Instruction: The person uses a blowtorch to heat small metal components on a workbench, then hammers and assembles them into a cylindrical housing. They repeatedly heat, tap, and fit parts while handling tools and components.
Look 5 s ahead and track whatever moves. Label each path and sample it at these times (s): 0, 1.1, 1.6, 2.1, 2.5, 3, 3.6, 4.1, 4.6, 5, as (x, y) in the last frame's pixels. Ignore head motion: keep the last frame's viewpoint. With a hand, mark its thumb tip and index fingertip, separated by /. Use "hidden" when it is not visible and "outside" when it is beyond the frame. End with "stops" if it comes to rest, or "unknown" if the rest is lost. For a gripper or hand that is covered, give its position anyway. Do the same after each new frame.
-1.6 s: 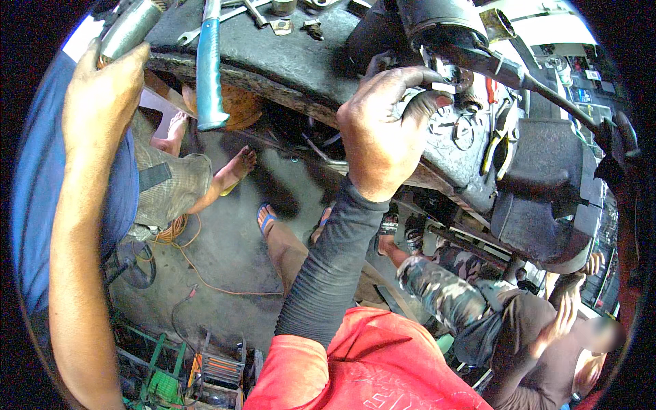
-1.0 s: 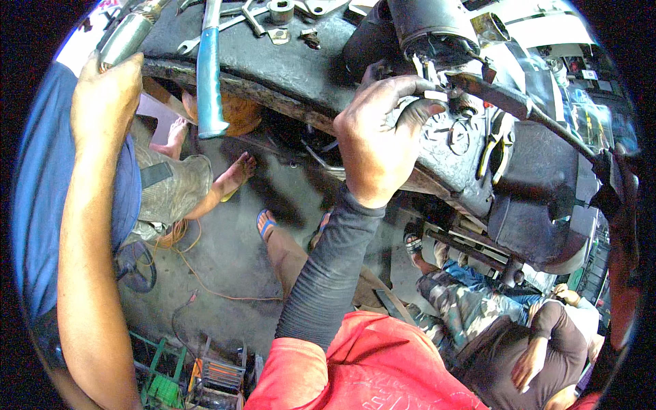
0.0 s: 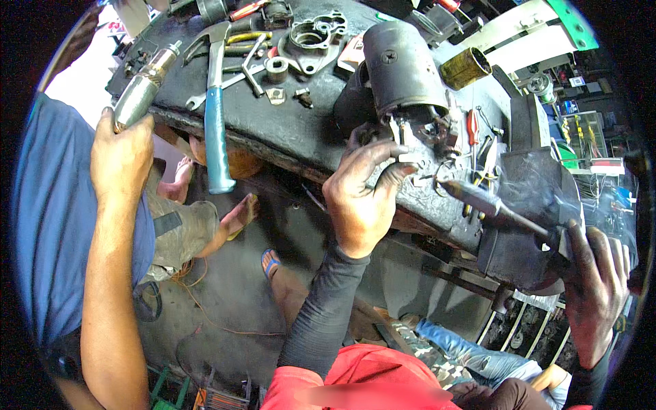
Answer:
large soldering iron with rag-wrapped handle: (525, 223) (488, 266) (486, 265) (480, 268) (469, 274) (474, 266) (474, 262) (473, 259) (465, 266) (498, 253)
small carbon brush with lead: (409, 158) (403, 170) (401, 171) (400, 174) (401, 175) (400, 176) (396, 177) (385, 176) (338, 199) (476, 187)
left hand: (408, 169)/(398, 152) (402, 175)/(393, 160) (394, 177)/(389, 161) (402, 179)/(389, 162) (404, 181)/(389, 164) (403, 180)/(388, 165) (402, 183)/(385, 165) (391, 184)/(371, 161) (355, 198)/(337, 185) (462, 184)/(455, 163)
right hand: (577, 271)/(580, 225) (530, 296)/(533, 268) (519, 300)/(528, 271) (497, 317)/(502, 291) (471, 319)/(475, 300) (468, 314)/(472, 295) (466, 310)/(470, 291) (464, 314)/(466, 289) (456, 315)/(454, 295) (480, 316)/(488, 285)

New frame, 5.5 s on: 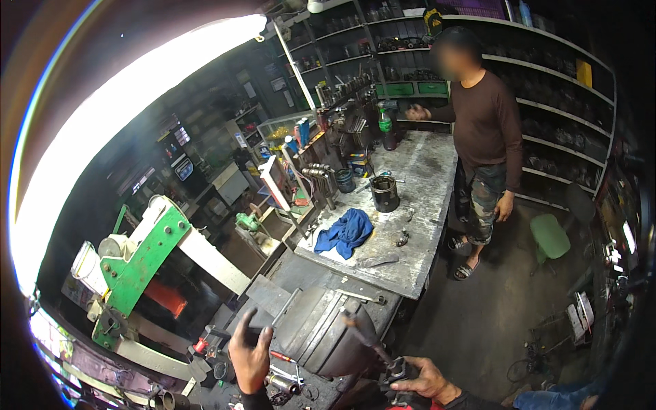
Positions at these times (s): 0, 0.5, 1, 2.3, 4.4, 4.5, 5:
large soldering iron with rag-wrapped handle: (381, 352) (407, 288) (343, 303) (316, 383) (332, 364) (332, 363) (339, 372)
small carbon brush with lead: (263, 320) (313, 263) hidden (284, 386) (280, 392) (278, 384) (297, 409)
left hand: (269, 329)/(255, 311) (308, 285)/(296, 271) (252, 354)/(246, 350) (292, 391)/(286, 387) (293, 390)/(285, 385) (290, 383)/(283, 378) outside/(299, 408)
right hand: (392, 385)/(388, 374) (422, 310)/(417, 301) (371, 327)/(363, 308) (346, 403)/(335, 378) (348, 405)/(347, 390) (348, 404)/(347, 390) (358, 409)/(355, 395)

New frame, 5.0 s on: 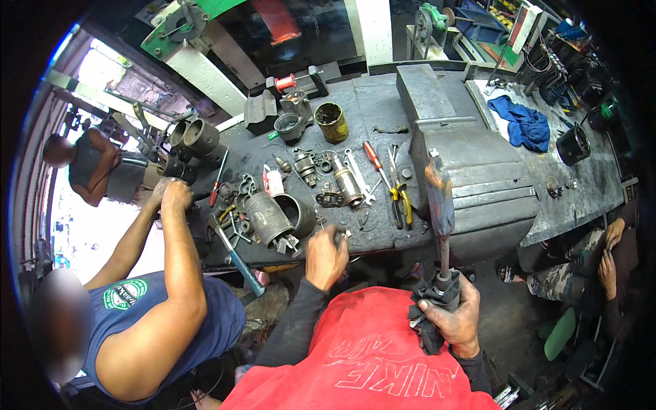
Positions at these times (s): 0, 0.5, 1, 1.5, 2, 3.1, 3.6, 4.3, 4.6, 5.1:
large soldering iron with rag-wrapped handle: (444, 246) (429, 247) (414, 261) (408, 253) (405, 248) (397, 245) (397, 245) (401, 247) (403, 249) (411, 253)
short piece of solder wire: hidden (323, 229) (339, 215) (317, 159) (346, 194) (362, 201) (362, 201) (369, 204) (371, 204) hidden
left hand: (344, 236)/(339, 228) (335, 245)/(333, 235) (335, 224)/(337, 215) (306, 167)/(312, 148) (337, 204)/(337, 196) (348, 203)/(342, 193) (352, 203)/(349, 183) (362, 203)/(358, 189) (365, 205)/(361, 191) (336, 234)/(337, 217)
right hand: (420, 304)/(430, 285) (410, 305)/(421, 286) (403, 298)/(413, 282) (401, 286)/(407, 273) (398, 276)/(404, 263) (396, 272)/(405, 258) (397, 271)/(406, 258) (399, 275)/(406, 261) (399, 277)/(406, 264) (406, 284)/(413, 270)

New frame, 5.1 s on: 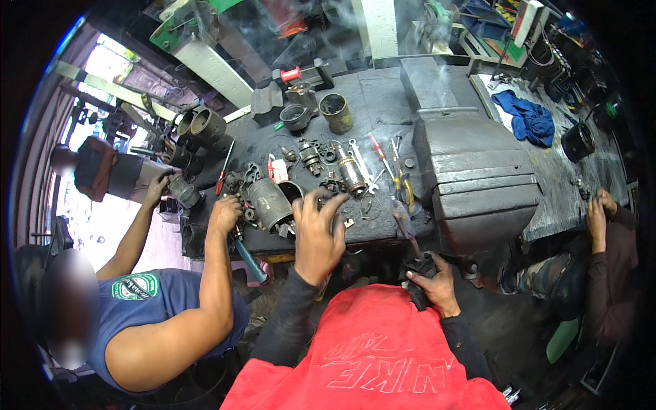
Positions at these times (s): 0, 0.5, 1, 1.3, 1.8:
large soldering iron with rag-wrapped handle: (413, 243) (420, 241) (412, 238) (404, 236) (401, 236)
small carbon brush with lead: (348, 222) (348, 218) (352, 204) (353, 197) (357, 199)
left hand: (338, 220)/(339, 203) (350, 221)/(343, 214) (348, 215)/(344, 203) (346, 208)/(345, 188) (354, 213)/(350, 189)

